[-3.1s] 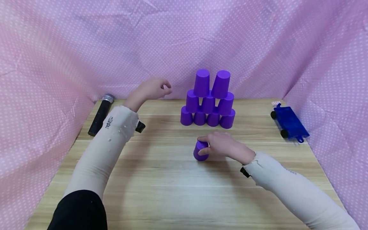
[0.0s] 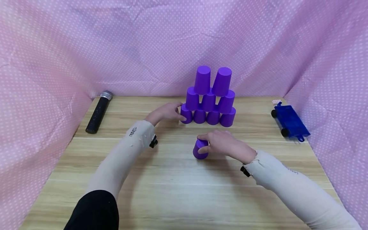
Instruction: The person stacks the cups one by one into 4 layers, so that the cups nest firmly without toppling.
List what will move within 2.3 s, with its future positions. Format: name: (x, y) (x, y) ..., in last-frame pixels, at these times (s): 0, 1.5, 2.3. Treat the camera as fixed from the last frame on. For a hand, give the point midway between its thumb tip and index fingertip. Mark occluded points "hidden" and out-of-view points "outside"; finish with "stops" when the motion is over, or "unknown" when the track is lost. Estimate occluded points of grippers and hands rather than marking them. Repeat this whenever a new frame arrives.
purple plastic cup: (201, 149) (201, 149) (215, 108)
right hand: (197, 146) (197, 147) (217, 105)

